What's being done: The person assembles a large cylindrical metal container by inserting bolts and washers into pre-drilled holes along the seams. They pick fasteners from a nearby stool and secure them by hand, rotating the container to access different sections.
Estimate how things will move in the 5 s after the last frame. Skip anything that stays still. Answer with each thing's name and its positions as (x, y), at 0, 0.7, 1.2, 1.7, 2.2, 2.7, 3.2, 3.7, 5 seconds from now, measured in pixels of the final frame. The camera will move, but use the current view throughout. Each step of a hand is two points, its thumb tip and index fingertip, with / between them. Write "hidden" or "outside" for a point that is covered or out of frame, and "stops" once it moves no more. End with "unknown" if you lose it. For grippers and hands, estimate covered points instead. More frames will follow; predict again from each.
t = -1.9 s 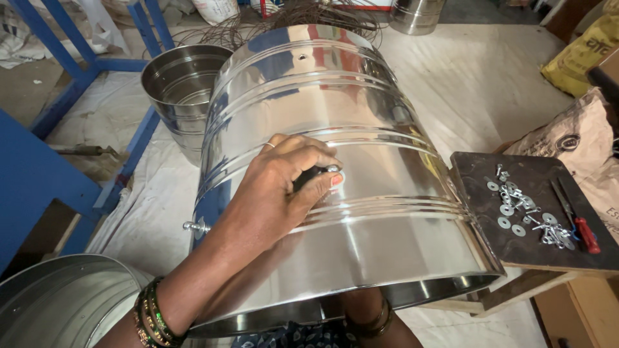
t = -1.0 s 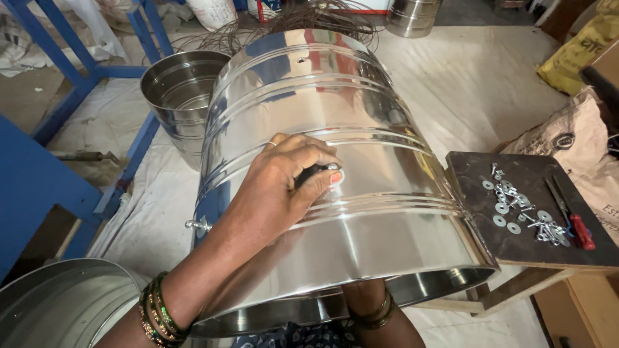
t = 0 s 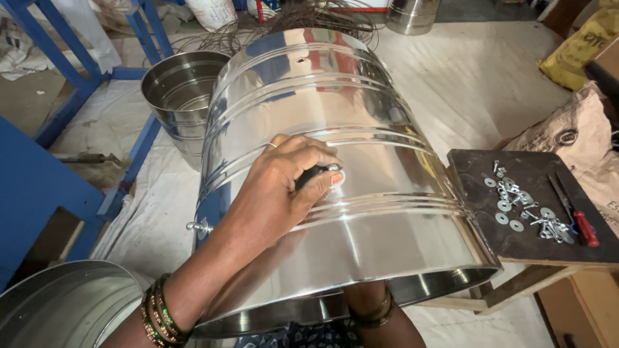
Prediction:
left hand: (336, 180)/(335, 168) (338, 180)/(335, 168) (338, 178)/(337, 168) (338, 173)/(340, 166) (339, 173)/(339, 165) (339, 173)/(340, 165) (338, 173)/(338, 165) (328, 174)/(336, 160) (321, 172)/(327, 164)
right hand: (332, 226)/(329, 207) (330, 227)/(327, 208) (330, 227)/(326, 208) (329, 228)/(325, 208) (328, 230)/(324, 210) (326, 232)/(321, 211) (325, 234)/(319, 213) (340, 239)/(336, 218) (372, 251)/(369, 229)

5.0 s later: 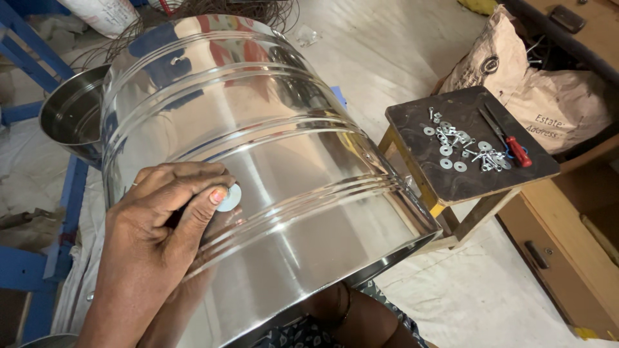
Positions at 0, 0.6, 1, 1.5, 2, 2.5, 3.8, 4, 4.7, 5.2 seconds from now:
large ribbed steel container: (253, 182) (238, 198) (222, 205) (238, 191) (237, 215) (231, 217) (249, 181) (248, 180) (255, 177) (259, 177)
flat metal washer: (459, 166) (459, 166) (459, 166) (459, 166) (459, 166) (459, 166) (459, 166) (459, 166) (454, 180) (450, 189)
left hand: (219, 195)/(226, 183) (207, 183)/(215, 161) (185, 193)/(197, 167) (182, 200)/(189, 173) (93, 244)/(120, 217) (98, 239)/(130, 211) (156, 316)/(164, 240) (152, 318)/(164, 242) (164, 306)/(173, 234) (198, 289)/(185, 231)
right hand: (321, 243)/(313, 222) (288, 259)/(275, 238) (521, 295)/(510, 265) (409, 193)/(412, 179) (421, 235)/(412, 224) (397, 228)/(360, 213) (494, 165)/(496, 157) (480, 161)/(473, 149) (466, 174)/(461, 165) (462, 190)/(459, 184)

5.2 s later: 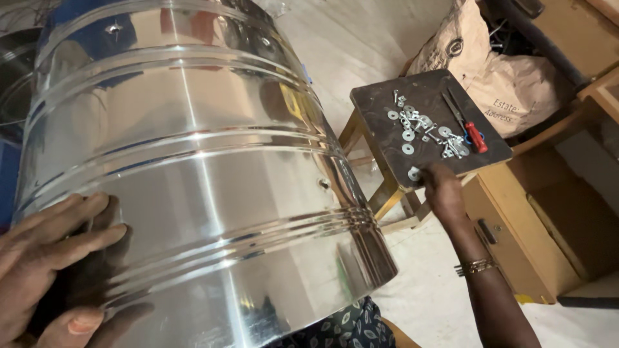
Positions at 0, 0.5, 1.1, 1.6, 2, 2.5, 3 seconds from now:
large ribbed steel container: (198, 169) (201, 175) (187, 181) (125, 241) (102, 260) (119, 256) (121, 260)
flat metal washer: (414, 174) (415, 164) (416, 150) (326, 170) (188, 199) (149, 235) (150, 233)
small silver bolt: hidden (416, 168) (423, 143) (157, 192) (166, 179) (177, 164) (161, 214)
left hand: (123, 300)/(108, 234) (132, 302)/(109, 241) (136, 288)/(130, 232) (78, 270)/(81, 225) (92, 276)/(93, 226) (105, 290)/(124, 247) (110, 291)/(128, 236)
right hand: (426, 174)/(423, 168) (422, 193)/(412, 174) (431, 152)/(422, 146) (191, 217)/(175, 215) (184, 192)/(193, 197) (175, 178)/(168, 170) (177, 207)/(155, 200)

